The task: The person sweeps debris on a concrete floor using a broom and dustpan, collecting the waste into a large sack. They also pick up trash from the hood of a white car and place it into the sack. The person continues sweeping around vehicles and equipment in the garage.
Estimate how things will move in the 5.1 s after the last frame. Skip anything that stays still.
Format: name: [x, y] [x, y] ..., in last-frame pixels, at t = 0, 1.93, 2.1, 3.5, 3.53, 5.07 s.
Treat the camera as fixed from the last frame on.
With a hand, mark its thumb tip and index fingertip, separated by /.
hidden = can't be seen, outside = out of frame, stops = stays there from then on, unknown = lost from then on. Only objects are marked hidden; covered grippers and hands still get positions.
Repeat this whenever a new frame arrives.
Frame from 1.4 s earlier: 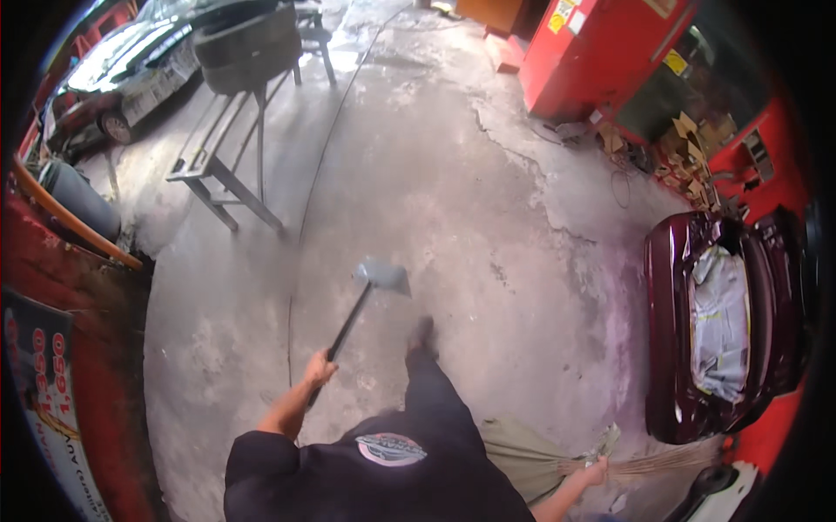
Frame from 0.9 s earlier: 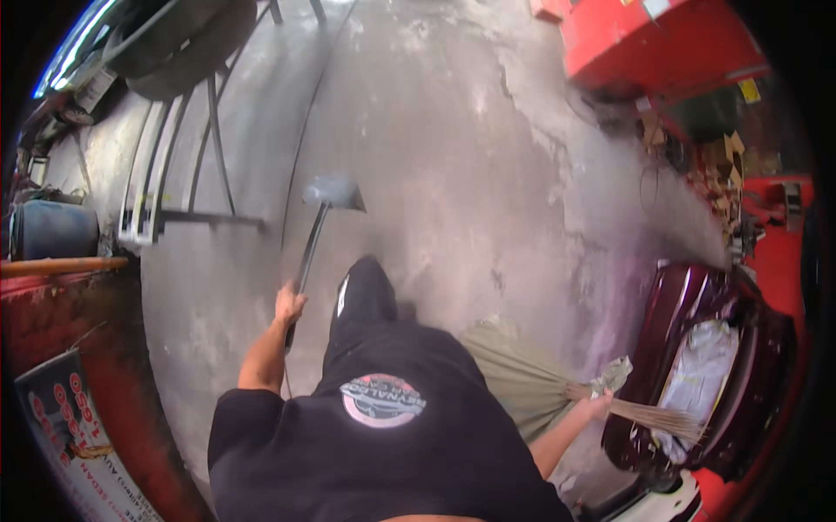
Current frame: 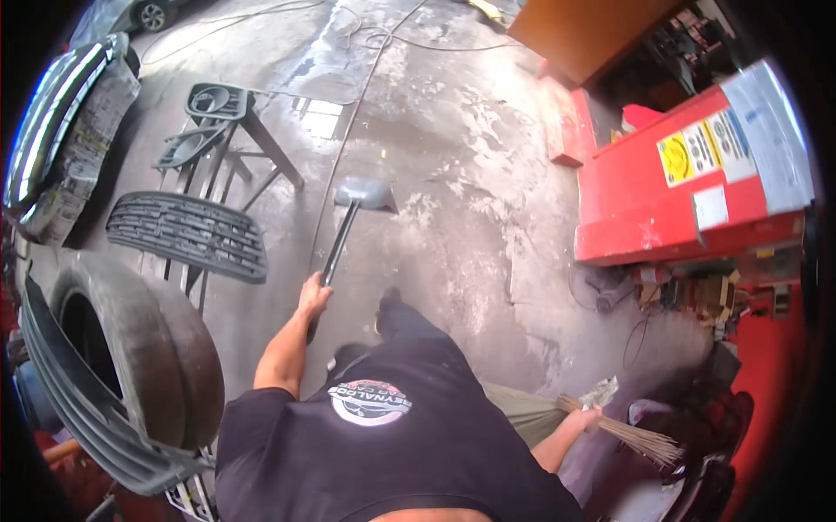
gray long-handled dustpan: [362, 197] outside outside outside outside outside
brown stick broom: [620, 431] outside outside outside outside outside
large olive woven sack: [525, 412] outside outside outside outside outside
left hand: [329, 289]/[321, 275] outside outside outside outside outside
right hand: [595, 400]/[591, 404] outside outside outside outside outside

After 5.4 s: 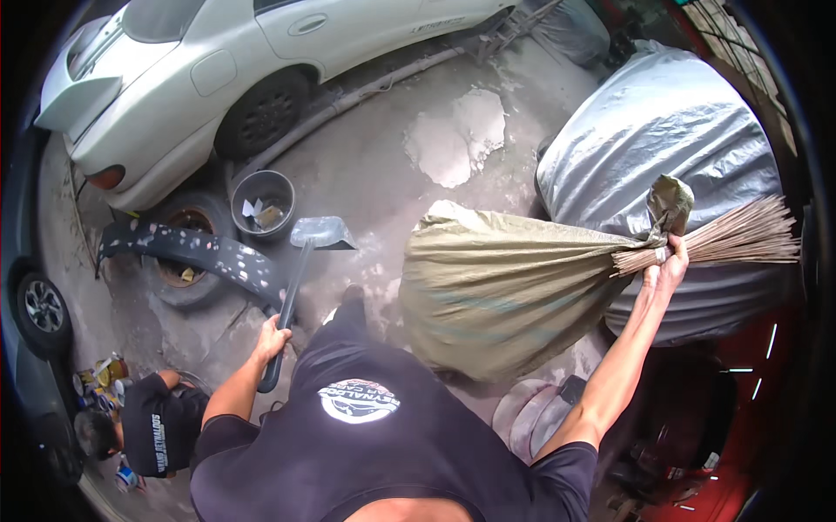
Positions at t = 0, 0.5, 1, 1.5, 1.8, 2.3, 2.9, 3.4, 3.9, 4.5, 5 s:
gray long-handled dustpan: [317, 235] [345, 167] [352, 158] [346, 124] [350, 117] [353, 108] [348, 113] [348, 116] [354, 105] [371, 102] [372, 104]
brown stick broom: [708, 243] [650, 55] outside [440, 2] outside [389, 1] [415, 1] [471, 66] [476, 90] [504, 167] [512, 173]
large olive woven sack: [503, 290] [515, 134] [502, 43] [457, 37] [452, 36] [452, 36] [415, 67] [415, 76] stops
left hand: [286, 333]/[284, 319] [342, 244]/[330, 235] [392, 206]/[377, 208] [385, 152]/[372, 159] [399, 137]/[393, 141] [402, 121]/[398, 125] [375, 116]/[374, 121] [355, 111]/[347, 115] [332, 79]/[327, 80] [402, 101]/[393, 98] [415, 104]/[418, 110]
right hand: [670, 234]/[670, 225] [628, 59]/[623, 55] outside [447, 21]/[447, 21] [437, 23]/[432, 22] [432, 22]/[428, 21] [433, 21]/[425, 19] [506, 72]/[504, 71] [503, 104]/[501, 105] [507, 191]/[509, 194] [509, 190]/[511, 196]

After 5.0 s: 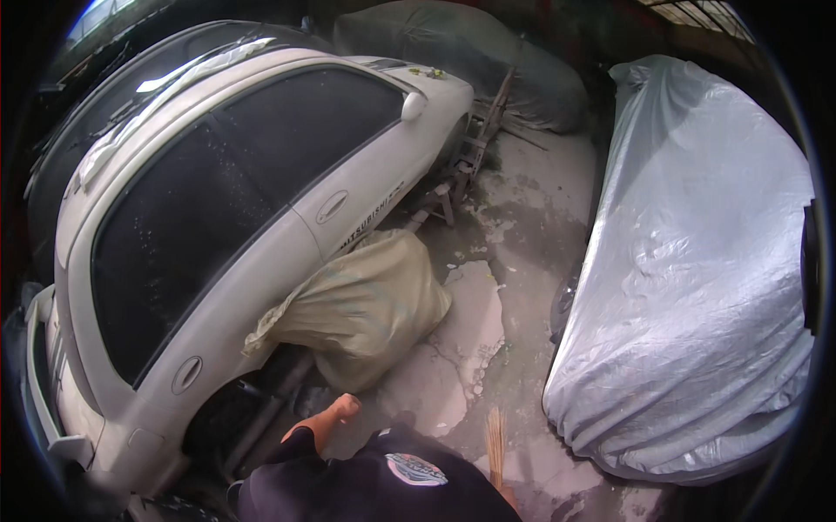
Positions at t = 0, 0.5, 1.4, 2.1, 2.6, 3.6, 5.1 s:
brown stick broom: [495, 450] [483, 409] [483, 360] [553, 311] [558, 214] [499, 106] [497, 107]
left hand: [352, 409]/[361, 409] [416, 391]/[418, 387] [482, 386]/[480, 378] [473, 271]/[471, 272] [452, 229]/[449, 234] [465, 112]/[459, 114] [414, 78]/[409, 79]
right hand: [488, 484]/[493, 485] [476, 452]/[480, 455] [491, 410]/[497, 405] [550, 338]/[551, 337] [567, 230]/[567, 230] [510, 116]/[510, 117] [515, 108]/[513, 109]

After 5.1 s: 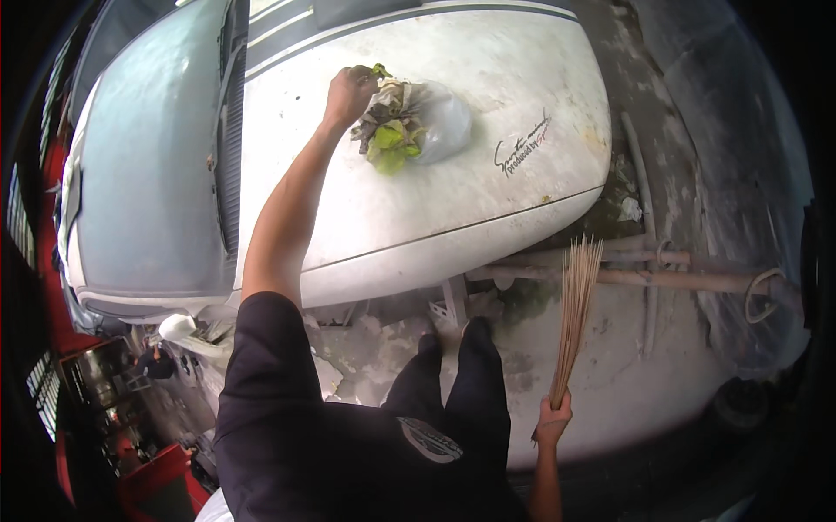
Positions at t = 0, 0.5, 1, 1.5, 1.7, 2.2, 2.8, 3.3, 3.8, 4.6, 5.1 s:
brown stick broom: [571, 326] [570, 315] [571, 322] [551, 297] [519, 287] [340, 336] [265, 366] [215, 350] [228, 359] stops
bunch of leaves and white plastic: [411, 125] [421, 123] [404, 123] [309, 163] [265, 225] [254, 384] [263, 438] [208, 412] [194, 347] [207, 330] [207, 330]
left hand: [378, 81]/[377, 72] [443, 152]/[426, 88] [409, 126]/[412, 108] [306, 158]/[300, 145] [264, 220]/[261, 206] [253, 384]/[251, 376] [258, 437]/[259, 435] [204, 410]/[204, 406] [189, 345]/[193, 342] [207, 352]/[210, 355] [205, 343]/[207, 345]
right hand: [547, 399]/[561, 385] [548, 386]/[562, 373] [550, 397]/[564, 381] [544, 375]/[555, 362] [522, 369]/[534, 348] [384, 400]/[384, 379] [290, 386]/[286, 370] [223, 357]/[220, 345] [232, 367]/[233, 358] [229, 375]/[230, 363] [229, 376]/[229, 364]

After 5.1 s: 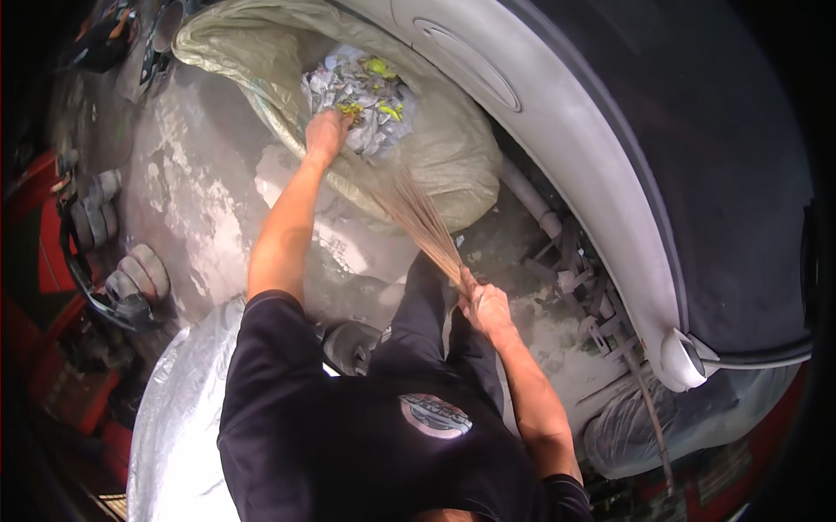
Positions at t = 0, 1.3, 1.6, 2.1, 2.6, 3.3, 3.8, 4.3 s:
brown stick broom: [428, 232] [550, 317] [553, 316] [556, 316] [552, 325] [535, 333] [557, 312] [549, 295]
large olive woven sack: [372, 124] [363, 136] [354, 147] [373, 164] [396, 137] [363, 135] [343, 151] [356, 151]
left hand: [350, 120]/[342, 124] [443, 215]/[431, 207] [449, 211]/[447, 217] [480, 136]/[488, 141] [495, 148]/[499, 145] [508, 217]/[501, 223] [549, 257]/[549, 260] [594, 224]/[591, 224]
right hand: [466, 302]/[466, 270] [543, 366]/[550, 347] [543, 351]/[548, 336] [539, 347]/[547, 335] [533, 352]/[539, 343] [522, 356]/[527, 347] [553, 343]/[553, 335] [550, 324]/[548, 321]

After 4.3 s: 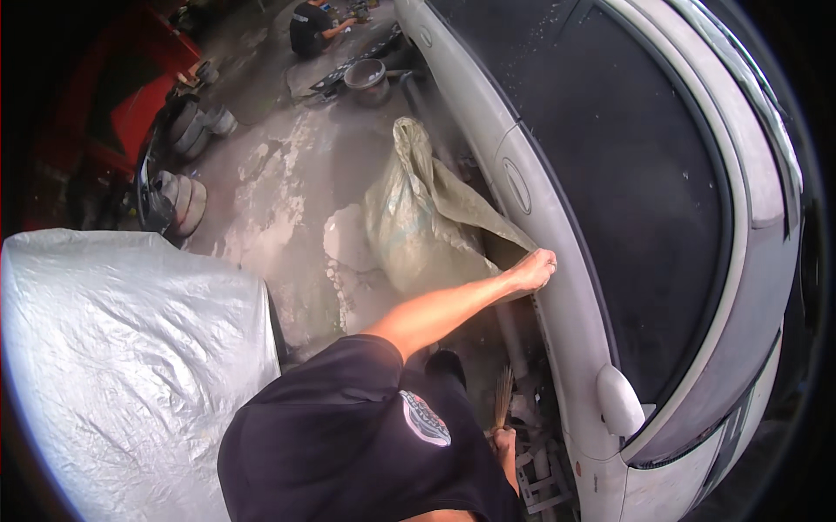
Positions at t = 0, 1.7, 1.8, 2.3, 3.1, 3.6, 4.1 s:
gray long-handled dustpan: hidden [400, 137] [400, 137] [400, 137] [388, 133] [336, 146] [219, 224]
brown stick broom: [502, 405] [419, 334] [404, 312] [369, 296] [253, 186] [235, 154] [196, 185]
large olive woven sack: [428, 228] [450, 230] [450, 230] [450, 230] [450, 230] [450, 230] hidden
left hand: [552, 266]/[551, 270] [275, 181]/[280, 173] [289, 189]/[294, 183] [387, 113]/[399, 111] [399, 95]/[404, 96] [343, 130]/[350, 130] [223, 207]/[226, 206]
right hand: [494, 430]/[492, 430] [406, 335]/[410, 341] [399, 325]/[402, 332] [352, 291]/[352, 299] [250, 174]/[251, 177] [240, 146]/[240, 151] [200, 175]/[200, 181]

